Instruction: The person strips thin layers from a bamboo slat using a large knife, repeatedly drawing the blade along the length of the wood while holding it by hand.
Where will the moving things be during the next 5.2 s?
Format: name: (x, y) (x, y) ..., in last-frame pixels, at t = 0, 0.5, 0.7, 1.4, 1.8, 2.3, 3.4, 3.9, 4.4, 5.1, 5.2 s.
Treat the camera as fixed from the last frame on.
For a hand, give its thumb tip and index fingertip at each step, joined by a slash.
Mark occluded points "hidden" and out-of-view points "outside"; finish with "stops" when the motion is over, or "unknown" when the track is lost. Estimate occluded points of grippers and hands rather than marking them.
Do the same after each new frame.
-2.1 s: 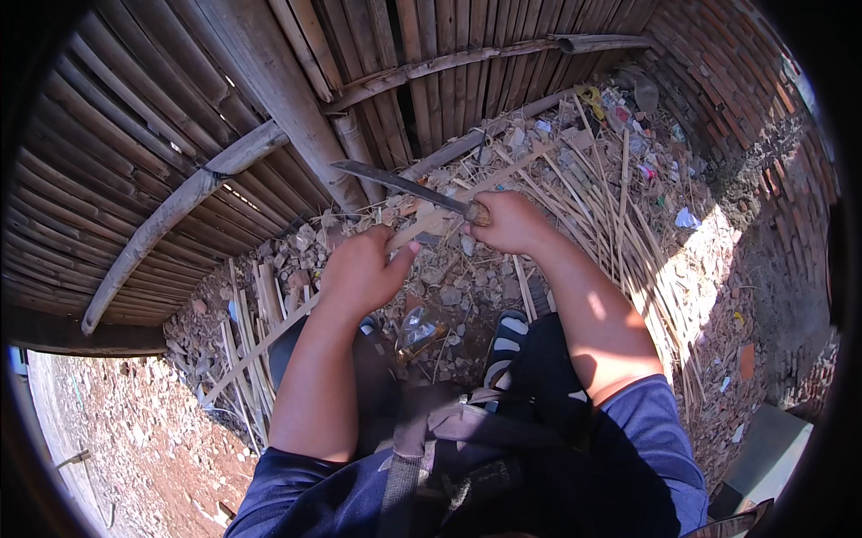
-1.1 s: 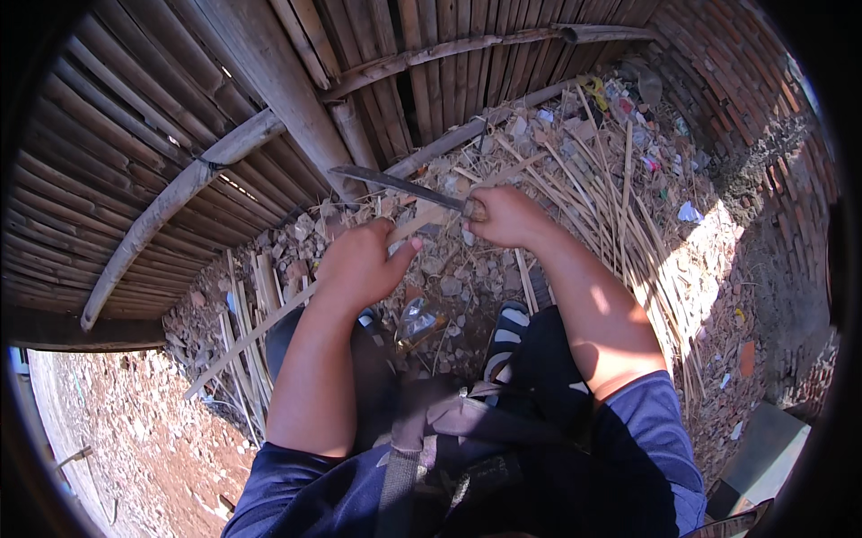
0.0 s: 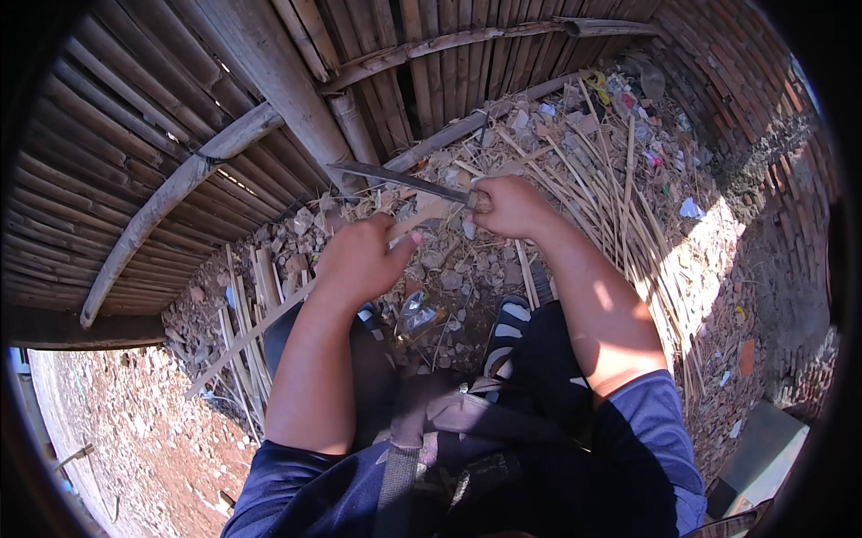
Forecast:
large knife with wooden handle: (411, 182) (423, 150) (392, 166) (443, 120) (374, 188) (408, 142) (478, 87) (488, 88) (439, 115) (462, 105) (455, 109)
long thin bamboo slat: (393, 231) (398, 211) (401, 209) (398, 199) (397, 201) (402, 197) (405, 194) (395, 203) (394, 204) stops
left hand: (418, 240)/(388, 237) (393, 218)/(381, 224) (398, 213)/(388, 217) (393, 209)/(382, 212) (389, 202)/(379, 207) (394, 204)/(380, 208) (398, 204)/(384, 214) (400, 213)/(382, 217) (406, 224)/(381, 219) (408, 231)/(381, 217) (411, 232)/(384, 218)
right hand: (470, 224)/(475, 198) (475, 203)/(487, 186) (469, 208)/(473, 184) (491, 196)/(498, 180) (468, 221)/(469, 198) (483, 198)/(491, 180) (499, 176)/(510, 161) (503, 171)/(512, 158) (486, 187)/(493, 168) stops

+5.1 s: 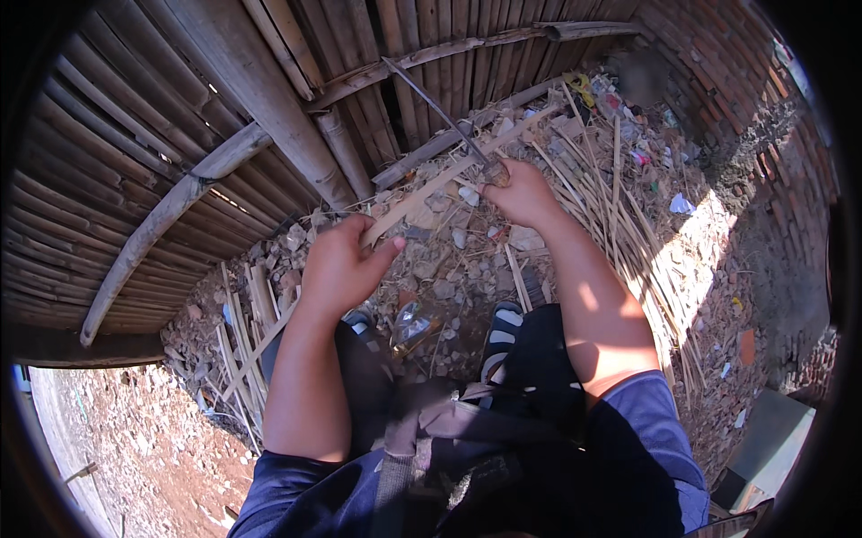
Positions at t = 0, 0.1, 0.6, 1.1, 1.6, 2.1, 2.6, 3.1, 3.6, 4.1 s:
large knife with wooden handle: (446, 117) (438, 121) (434, 126) (377, 186) (413, 150) (408, 161) (408, 167) (408, 170) stops
right hand: (480, 189)/(489, 174) (477, 194)/(486, 178) (479, 197)/(487, 178) (451, 228)/(458, 210) (469, 208)/(476, 189) (466, 213)/(473, 193) (466, 217)/(470, 197) (460, 220)/(472, 199) stops

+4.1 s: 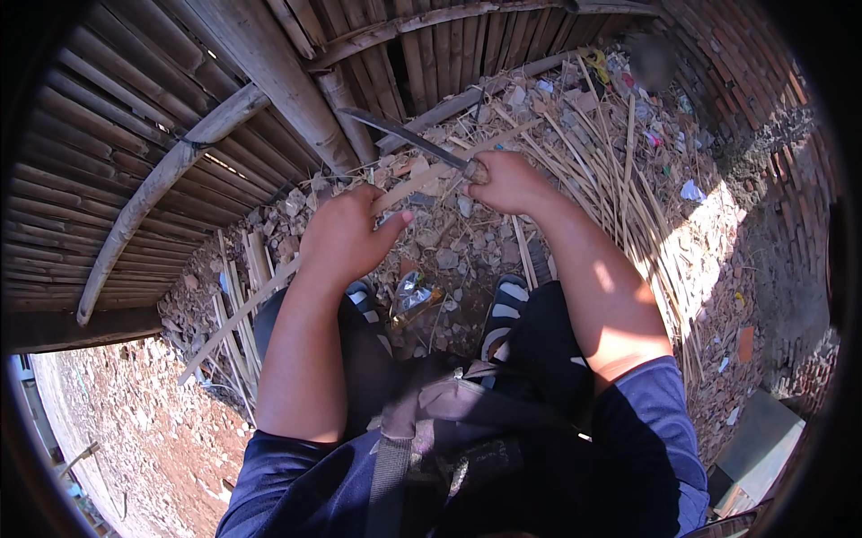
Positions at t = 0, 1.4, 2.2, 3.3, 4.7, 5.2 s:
large knife with wooden handle: (416, 140) (433, 115) (399, 135) (393, 131) (404, 126) (407, 126)
long thin bamboo slat: hidden (375, 199) (379, 195) (374, 182) (377, 197) (379, 196)
right hand: (466, 191)/(474, 166) (476, 177)/(490, 161) (468, 185)/(475, 163) (464, 188)/(473, 166) stops

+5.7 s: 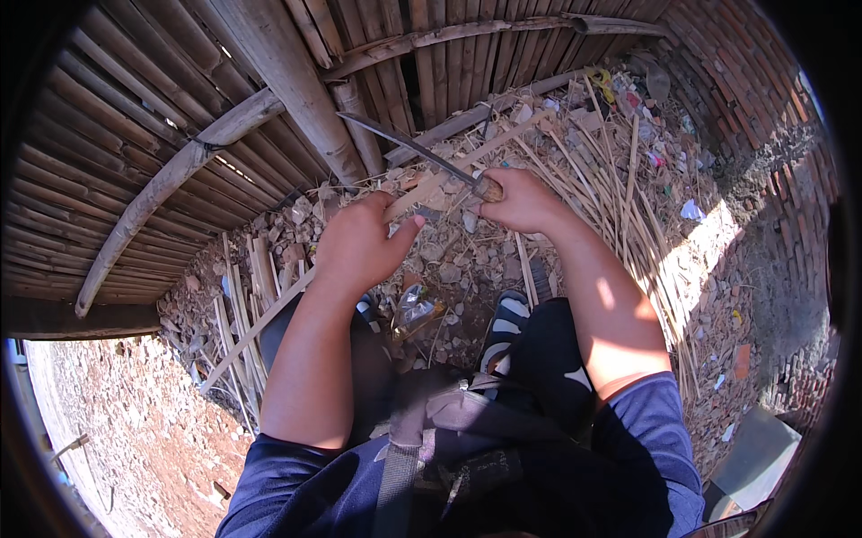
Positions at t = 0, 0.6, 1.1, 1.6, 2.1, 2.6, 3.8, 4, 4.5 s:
large knife with wooden handle: (422, 149) (420, 157) (418, 162) (421, 166) (434, 134) (450, 115) (424, 134) (399, 159) (408, 153)
right hand: (482, 210)/(478, 180) (478, 216)/(478, 190) (473, 220)/(476, 193) (478, 218)/(477, 191) (491, 199)/(492, 177) (495, 188)/(495, 167) (487, 195)/(489, 174) (477, 208)/(475, 182) (479, 207)/(477, 183)

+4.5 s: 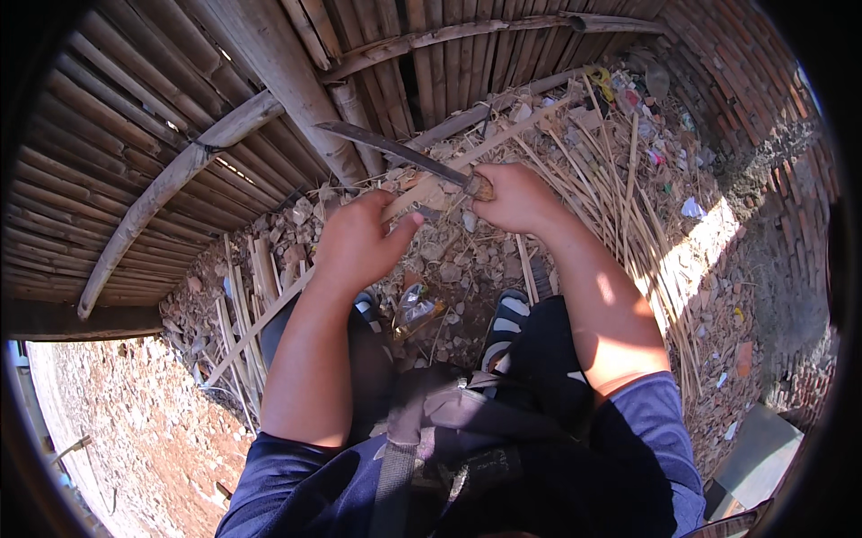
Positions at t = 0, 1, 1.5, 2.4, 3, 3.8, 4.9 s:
large knife with wooden handle: (407, 153) (405, 163) (404, 165) (403, 168) (416, 157) (467, 100) (423, 116)
right hand: (477, 206)/(475, 183) (471, 212)/(471, 185) (469, 214)/(468, 187) (467, 215)/(469, 186) (480, 208)/(481, 182) (499, 179)/(503, 163) (488, 187)/(491, 162)

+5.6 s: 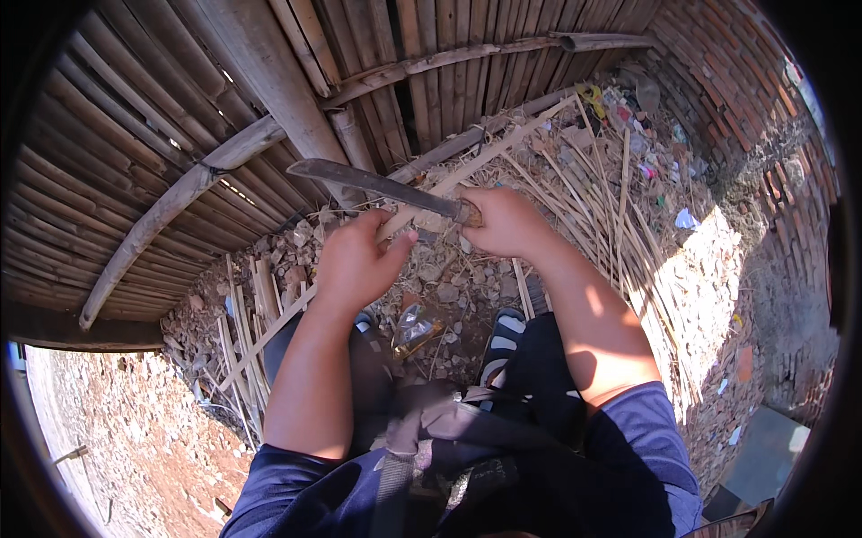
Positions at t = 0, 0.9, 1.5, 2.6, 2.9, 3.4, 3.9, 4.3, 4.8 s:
large knife with wooden handle: (385, 187) (409, 170) (409, 174) (483, 107) (387, 178) (484, 110) (444, 126) (431, 136) (456, 131)
right hand: (468, 231)/(466, 205) (471, 223)/(476, 200) (477, 220)/(480, 195) (505, 190)/(511, 173) (465, 226)/(464, 201) (507, 189)/(511, 170) (494, 198)/(499, 177) (483, 203)/(489, 180) (495, 200)/(500, 179)

